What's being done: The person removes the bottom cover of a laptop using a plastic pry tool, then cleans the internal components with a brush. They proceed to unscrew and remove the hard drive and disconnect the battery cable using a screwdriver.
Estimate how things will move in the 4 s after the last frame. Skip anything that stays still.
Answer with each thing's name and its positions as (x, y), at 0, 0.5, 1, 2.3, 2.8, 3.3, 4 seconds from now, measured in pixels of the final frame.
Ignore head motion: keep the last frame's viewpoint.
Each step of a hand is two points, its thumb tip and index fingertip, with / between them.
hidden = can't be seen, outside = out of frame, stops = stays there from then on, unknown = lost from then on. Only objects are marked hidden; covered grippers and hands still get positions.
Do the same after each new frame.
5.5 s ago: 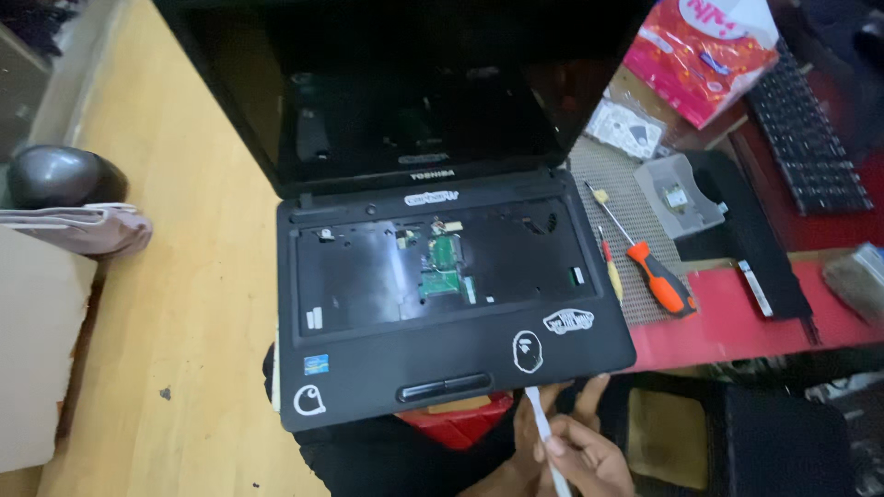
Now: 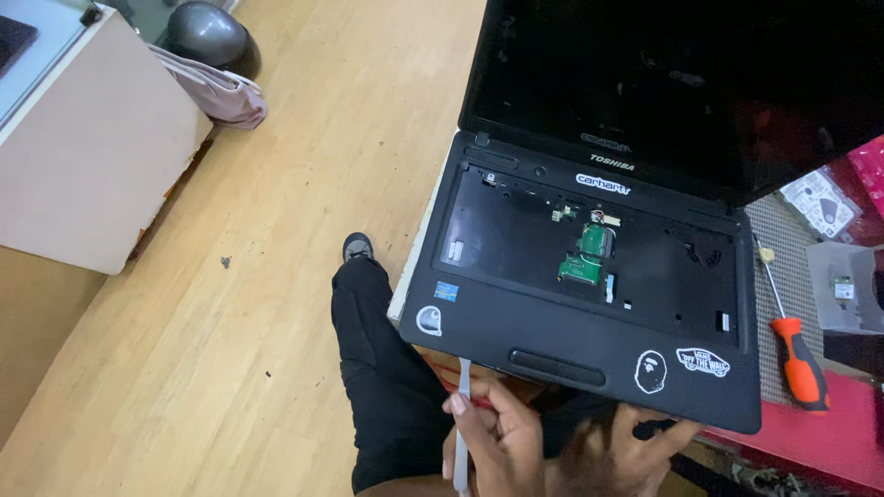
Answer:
black Toshiba laptop: hidden (605, 184) (602, 187) (598, 186) (600, 185) (607, 181) (627, 181)
black laptop palm rest cover: hidden (590, 281) (584, 282) (581, 284) (588, 284) (595, 279) (635, 256)
flat silver pry tool: (461, 421) (502, 415) (485, 414) (426, 414) (451, 415) (678, 463) (826, 432)
right hand: (456, 396)/(442, 414) (498, 398)/(524, 409) (518, 404)/(518, 385) (512, 383)/(515, 396) (555, 380)/(574, 369) (624, 457)/(636, 436) (784, 355)/(829, 349)

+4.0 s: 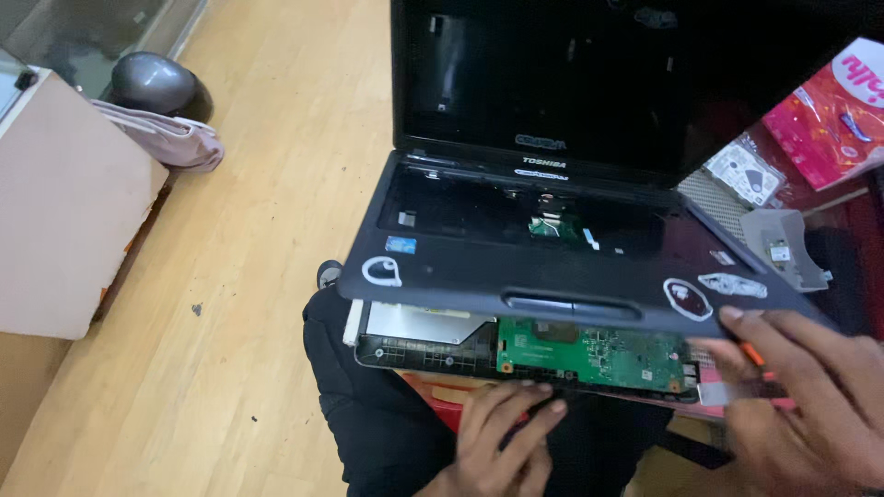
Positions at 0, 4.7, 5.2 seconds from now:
black Toshiba laptop: (541, 179) hidden (539, 264)
black laptop palm rest cover: (566, 248) (599, 78) (627, 75)
flat silver pry tool: (739, 393) (680, 19) hidden
right hand: (695, 326)/(732, 313) (660, 51)/(661, 47) outside

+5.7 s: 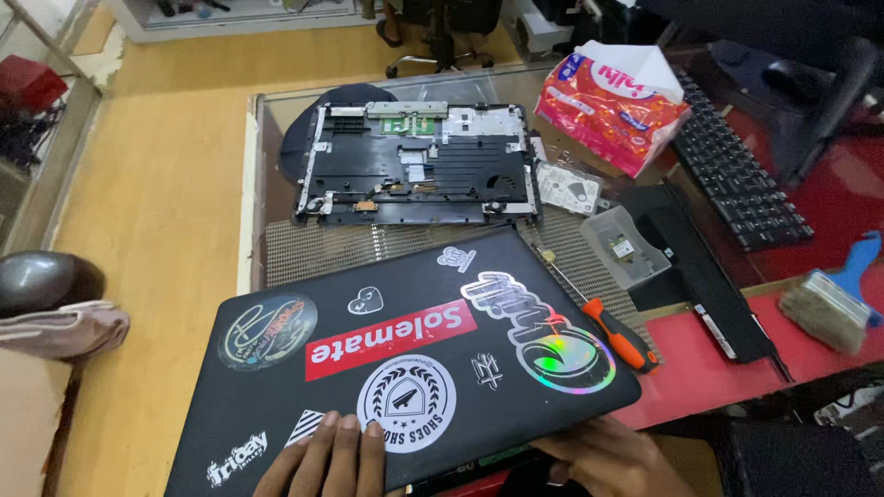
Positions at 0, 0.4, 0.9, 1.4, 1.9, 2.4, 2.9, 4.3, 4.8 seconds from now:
black Toshiba laptop: (407, 359) (401, 352) (394, 349) (389, 290) (378, 286) (377, 276) (378, 269) (371, 280) (365, 283)
flat silver pry tool: hidden hidden hidden (519, 478) (519, 480) (697, 310) (631, 304) (636, 329) (636, 329)
left hand: outside/(377, 434) (399, 478)/(366, 414) (384, 434)/(355, 381) (309, 137)/(278, 166) (288, 112)/(268, 79) (159, 310)/(143, 275) (238, 308)/(225, 290) (232, 311)/(219, 280) (355, 313)/(404, 302)
right hand: (561, 471)/(530, 445) (520, 467)/(508, 446) (514, 468)/(509, 449) (524, 450)/(508, 446) (530, 462)/(506, 450) (707, 340)/(685, 299) (643, 319)/(632, 306) unknown

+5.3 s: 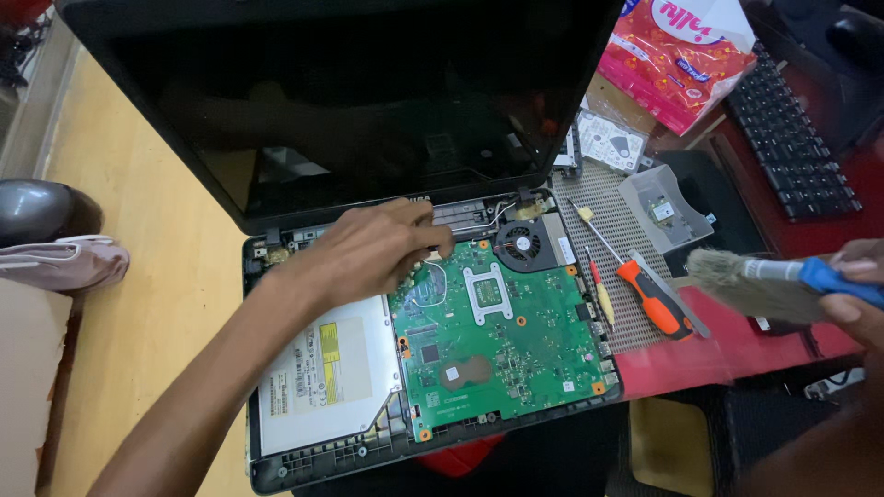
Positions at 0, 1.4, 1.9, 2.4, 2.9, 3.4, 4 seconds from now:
black Toshiba laptop: (412, 221) (412, 221) (412, 221) (412, 221) (412, 221) (412, 221) (371, 269)
blue-handled paintbrush: (780, 280) (593, 217) (601, 202) (584, 221) (693, 337) (593, 400) (401, 477)
left hand: (415, 258)/(439, 264) (427, 246)/(432, 244) (422, 245)/(430, 247) (425, 249)/(430, 245) (429, 248)/(433, 243) (415, 298)/(423, 253) (246, 469)/(255, 407)
right hand: (827, 302)/(845, 273) (556, 229)/(533, 205) (553, 221)/(551, 221) (544, 225)/(528, 217) (636, 355)/(598, 338) (548, 420)/(497, 381) outside/(360, 483)

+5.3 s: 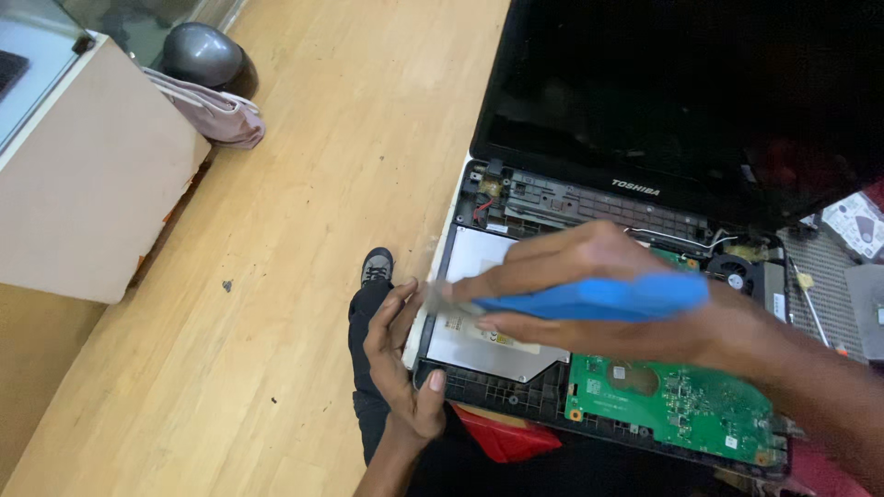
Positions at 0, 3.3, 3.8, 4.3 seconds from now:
black Toshiba laptop: (628, 214) hidden (602, 220) (645, 221)
blue-handled paintbrush: (559, 298) outside outside hidden
orange-handled screwdriver: (826, 342) (826, 342) outside (800, 325)
right hand: (494, 319)/(457, 286) outside outside (879, 301)/outside

